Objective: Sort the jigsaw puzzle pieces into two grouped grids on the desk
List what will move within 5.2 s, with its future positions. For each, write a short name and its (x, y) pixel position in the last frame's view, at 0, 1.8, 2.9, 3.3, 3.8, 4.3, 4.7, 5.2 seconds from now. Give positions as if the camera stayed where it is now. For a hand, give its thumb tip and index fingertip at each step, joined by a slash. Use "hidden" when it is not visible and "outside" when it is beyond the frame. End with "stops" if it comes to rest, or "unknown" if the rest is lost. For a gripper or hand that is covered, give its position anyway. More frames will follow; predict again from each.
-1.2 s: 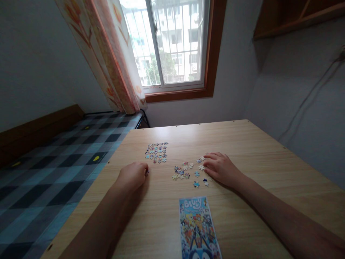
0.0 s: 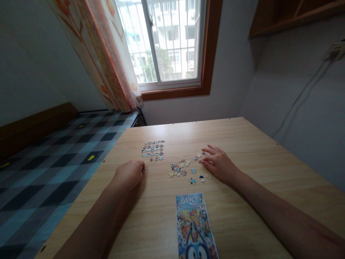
left hand: (140, 171)/(143, 173) (143, 170)/(143, 170) (143, 170)/(143, 170) (143, 170)/(143, 170) (143, 170)/(143, 170) (156, 167)/(157, 167) (174, 179)/(177, 181) (173, 178)/(175, 179)
right hand: (203, 162)/(201, 164) (214, 160)/(213, 163) (212, 160)/(208, 162) (214, 163)/(209, 165) (203, 176)/(196, 179) (191, 186)/(183, 176) (194, 178)/(188, 177) (193, 178)/(187, 175)

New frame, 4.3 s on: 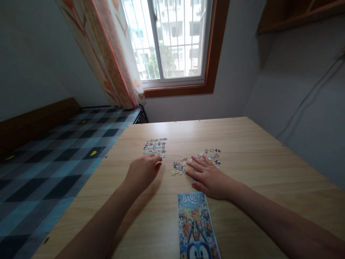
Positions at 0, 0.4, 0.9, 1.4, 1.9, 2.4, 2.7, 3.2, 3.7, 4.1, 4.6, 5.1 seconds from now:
left hand: (158, 164)/(159, 164) (176, 177)/(179, 179) (175, 176)/(177, 177) (176, 178)/(181, 178) (177, 177)/(182, 176) (184, 182)/(184, 178) (185, 182)/(185, 178) (188, 184)/(188, 177) (168, 159)/(169, 157) (174, 164)/(174, 163) (174, 164)/(170, 167) (173, 167)/(171, 168)
right hand: (193, 185)/(185, 174) (197, 177)/(190, 175) (196, 176)/(189, 173) (194, 180)/(186, 174) (195, 174)/(190, 172) (194, 174)/(189, 170) (192, 173)/(187, 170) (194, 171)/(191, 172) (196, 172)/(193, 172) (197, 171)/(195, 172) stops

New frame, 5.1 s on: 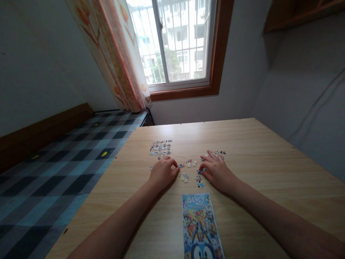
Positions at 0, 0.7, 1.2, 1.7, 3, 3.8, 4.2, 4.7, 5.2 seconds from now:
small blue patterned jigsaw piece: hidden hidden hidden hidden (194, 172) (190, 166) (151, 156) (152, 161) (152, 161)
left hand: (178, 168)/(176, 168) (179, 169)/(180, 169) (192, 176)/(198, 174) (191, 177)/(199, 178) (189, 177)/(199, 179) (182, 174)/(193, 170) (149, 157)/(151, 158) (149, 163)/(151, 162) (151, 162)/(153, 161)
right hand: (203, 172)/(201, 172) (203, 171)/(200, 172) (200, 170)/(197, 172) (199, 171)/(195, 170) (199, 171)/(196, 172) (200, 169)/(197, 166) (207, 166)/(200, 157) (208, 166)/(200, 154) (208, 166)/(201, 154)

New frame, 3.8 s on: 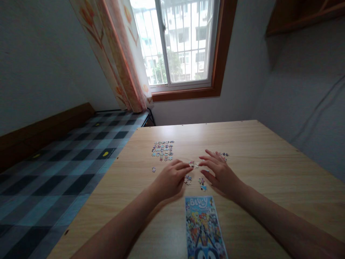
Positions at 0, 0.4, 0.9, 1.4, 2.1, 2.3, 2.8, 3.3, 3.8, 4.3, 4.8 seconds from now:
small blue patterned jigsaw piece: (192, 168) (153, 156) (154, 161) (154, 161) (157, 160) stops
left hand: (184, 175)/(195, 172) (151, 157)/(153, 158) (151, 163)/(152, 163) (152, 162)/(155, 162) (157, 160)/(158, 161) (155, 160)/(157, 160) (155, 160)/(157, 160) (155, 159)/(157, 160) (155, 159)/(157, 160) (155, 159)/(156, 159) (148, 163)/(148, 165)
right hand: (203, 170)/(199, 168) (210, 167)/(202, 159) (211, 168)/(203, 155) (211, 168)/(204, 155) (210, 168)/(202, 160) (211, 168)/(203, 160) (210, 169)/(202, 162) (210, 169)/(201, 164) (210, 169)/(201, 165) stops

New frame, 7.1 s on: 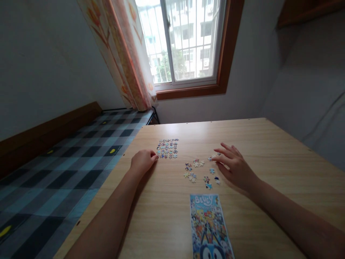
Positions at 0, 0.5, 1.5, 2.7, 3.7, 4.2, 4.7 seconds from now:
left hand: (157, 156)/(155, 158) (173, 164)/(166, 170) (178, 169)/(170, 176) (183, 170)/(187, 171) (182, 168)/(184, 171) (183, 168)/(184, 171) (183, 167)/(185, 166)
right hand: (219, 162)/(212, 161) (237, 148)/(231, 147) (233, 151)/(227, 148) (237, 149)/(231, 147) (239, 147)/(231, 142) (238, 148)/(229, 144) (220, 158)/(214, 155)

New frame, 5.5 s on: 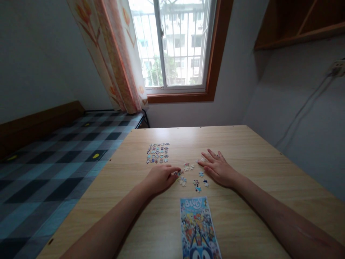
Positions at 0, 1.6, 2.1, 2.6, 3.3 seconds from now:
left hand: (176, 175)/(181, 172) (142, 152)/(147, 153) (130, 152)/(135, 151) (139, 151)/(141, 147) (142, 144)/(143, 142)
right hand: (204, 167)/(198, 163) (144, 145)/(146, 141) unknown

